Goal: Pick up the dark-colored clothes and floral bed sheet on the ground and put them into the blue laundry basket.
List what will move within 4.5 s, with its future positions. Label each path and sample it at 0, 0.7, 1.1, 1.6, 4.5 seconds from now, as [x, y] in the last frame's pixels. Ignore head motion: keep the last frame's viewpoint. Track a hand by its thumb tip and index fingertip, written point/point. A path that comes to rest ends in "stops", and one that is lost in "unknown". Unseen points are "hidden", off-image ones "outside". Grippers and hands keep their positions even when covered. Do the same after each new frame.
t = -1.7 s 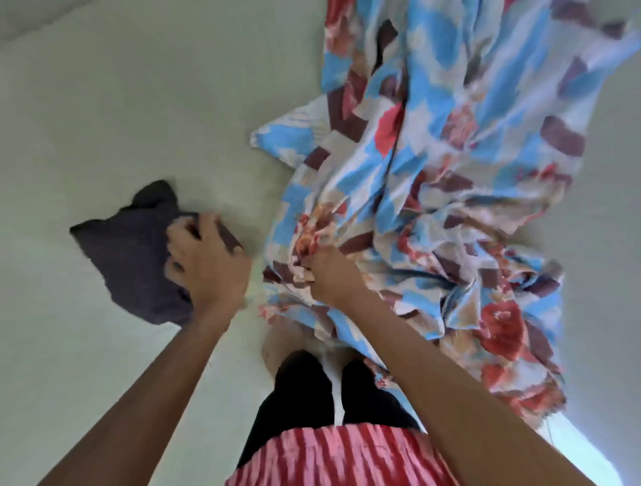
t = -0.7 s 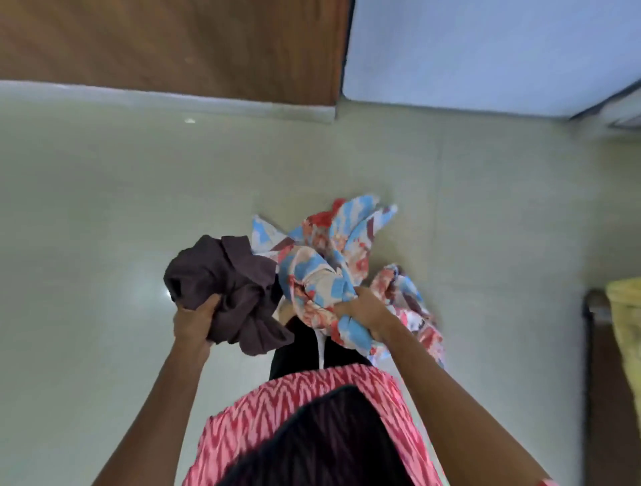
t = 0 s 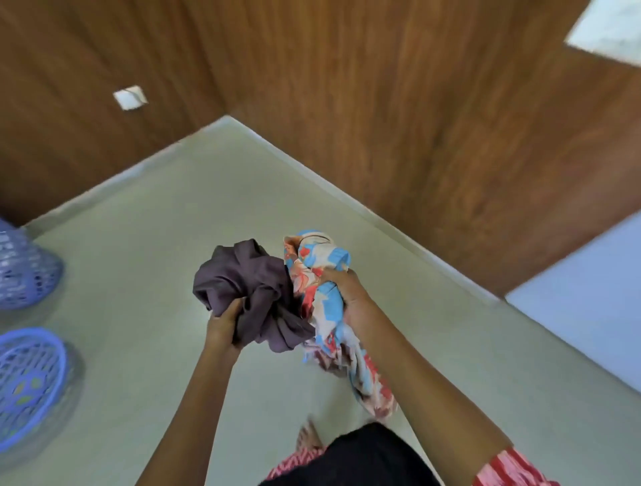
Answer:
dark brown cloth: [250, 293] outside outside outside outside
floral bed sheet: [325, 306] [51, 203] outside outside outside
left hand: [246, 302]/[250, 302] outside outside outside outside
right hand: [315, 278]/[318, 277] outside outside outside outside

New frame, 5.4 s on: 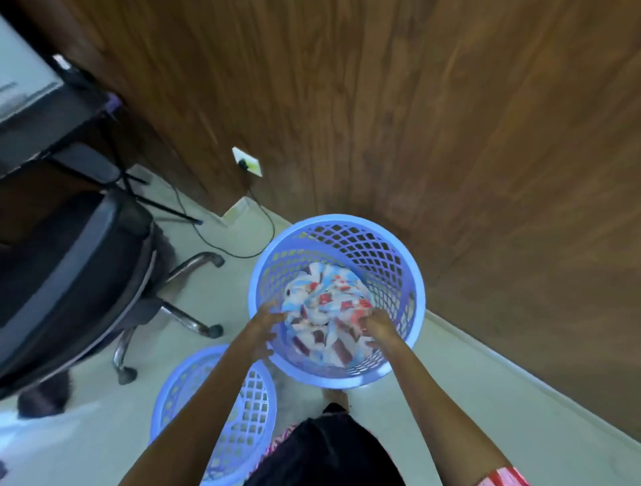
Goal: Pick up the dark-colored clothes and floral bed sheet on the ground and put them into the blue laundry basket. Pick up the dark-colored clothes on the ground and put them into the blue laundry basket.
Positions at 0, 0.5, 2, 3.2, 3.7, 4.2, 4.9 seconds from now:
dark brown cloth: [44, 395] [44, 395] [44, 395] [44, 395] [23, 382] outside outside
left hand: [292, 313]/[283, 304] [181, 444]/[187, 427] outside outside outside outside outside
right hand: [358, 324]/[359, 321] [228, 400]/[218, 403] outside [13, 397]/[14, 375] outside outside outside

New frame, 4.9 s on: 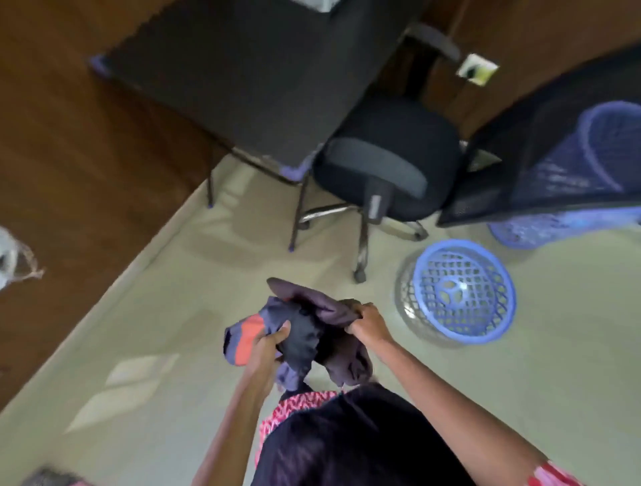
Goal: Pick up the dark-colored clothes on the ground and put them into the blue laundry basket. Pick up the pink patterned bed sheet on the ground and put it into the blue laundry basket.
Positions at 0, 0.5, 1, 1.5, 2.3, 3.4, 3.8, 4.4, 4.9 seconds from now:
dark brown cloth: [335, 331] [525, 357] outside outside outside [591, 192] [591, 192] hidden hidden
navy and orange garment: [275, 336] [497, 330] outside outside outside outside hidden hidden hidden
left hand: [289, 326]/[286, 325] [573, 335]/[563, 330] outside outside outside outside outside outside outside
right hand: [344, 330]/[341, 318] [616, 376]/[610, 362] outside outside outside outside outside outside outside

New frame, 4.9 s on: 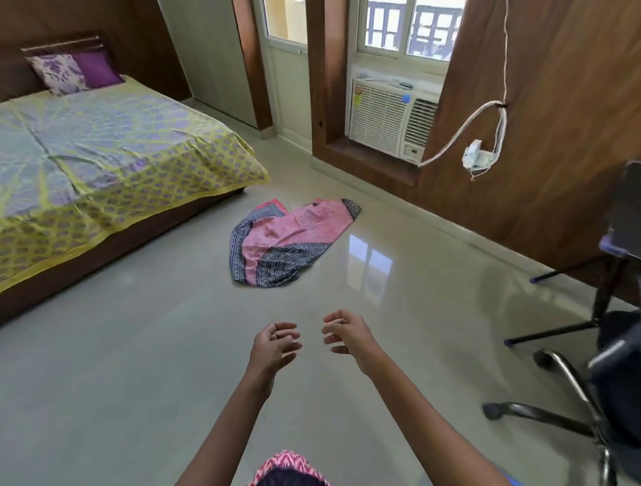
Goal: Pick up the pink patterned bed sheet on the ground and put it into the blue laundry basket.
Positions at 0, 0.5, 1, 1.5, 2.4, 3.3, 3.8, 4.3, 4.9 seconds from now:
pink patterned bed sheet: [288, 240] [288, 240] [288, 240] [288, 240] [289, 242] [292, 224] [292, 175] [336, 169] [417, 230]
left hand: [290, 340]/[298, 329] [271, 225]/[274, 215] [282, 173]/[285, 165] [279, 162]/[282, 156] [285, 241]/[276, 239] [280, 227]/[275, 229] [281, 142]/[288, 141] [311, 137]/[335, 140] [398, 168]/[412, 178]
right hand: [325, 329]/[325, 322] [299, 226]/[296, 220] [306, 174]/[305, 168] [303, 157]/[302, 154] [304, 230]/[303, 227] [300, 229]/[301, 230] [288, 163]/[301, 154] [330, 131]/[336, 127] [361, 218]/[411, 241]

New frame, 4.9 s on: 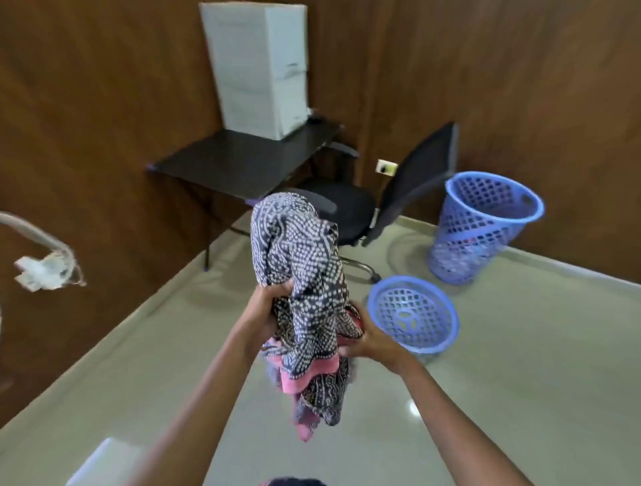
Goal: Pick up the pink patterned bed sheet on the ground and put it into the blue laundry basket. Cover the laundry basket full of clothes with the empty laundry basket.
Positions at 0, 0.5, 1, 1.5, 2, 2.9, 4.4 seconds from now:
pink patterned bed sheet: [302, 306] [461, 262] [516, 254] [559, 220] [579, 202] [498, 198] [491, 217]
left hand: [297, 290]/[305, 278] [468, 205]/[483, 202] [530, 217]/[529, 201] [608, 247]/[591, 200] [610, 157]/[588, 143] [515, 169]/[501, 168] [501, 263]/[494, 268]
right hand: [334, 359]/[342, 305] [457, 333]/[463, 327] [571, 262]/[566, 260] [611, 208]/[605, 200] [595, 211]/[615, 218] [549, 183]/[547, 182] [535, 253]/[532, 249]

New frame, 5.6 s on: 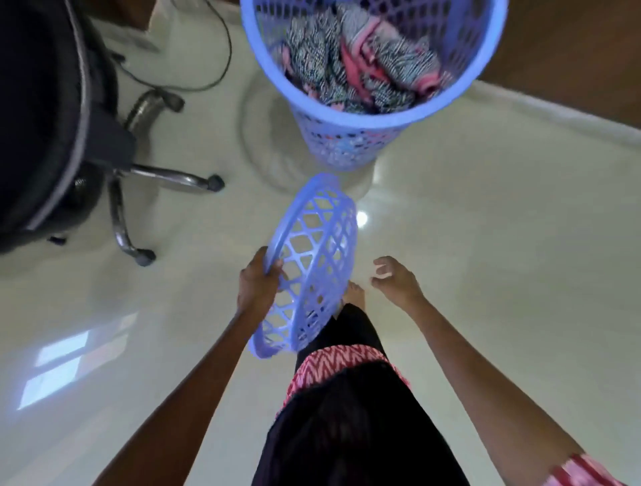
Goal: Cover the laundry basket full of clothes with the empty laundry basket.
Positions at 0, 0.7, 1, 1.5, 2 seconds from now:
shallow blue basket lid: [307, 266] [413, 161] [410, 109] outside [373, 8]
left hand: [276, 261]/[278, 255] [272, 40]/[267, 33] outside outside outside
right hand: [370, 283]/[373, 268] [529, 149]/[583, 171] [508, 13]/[570, 27] outside outside

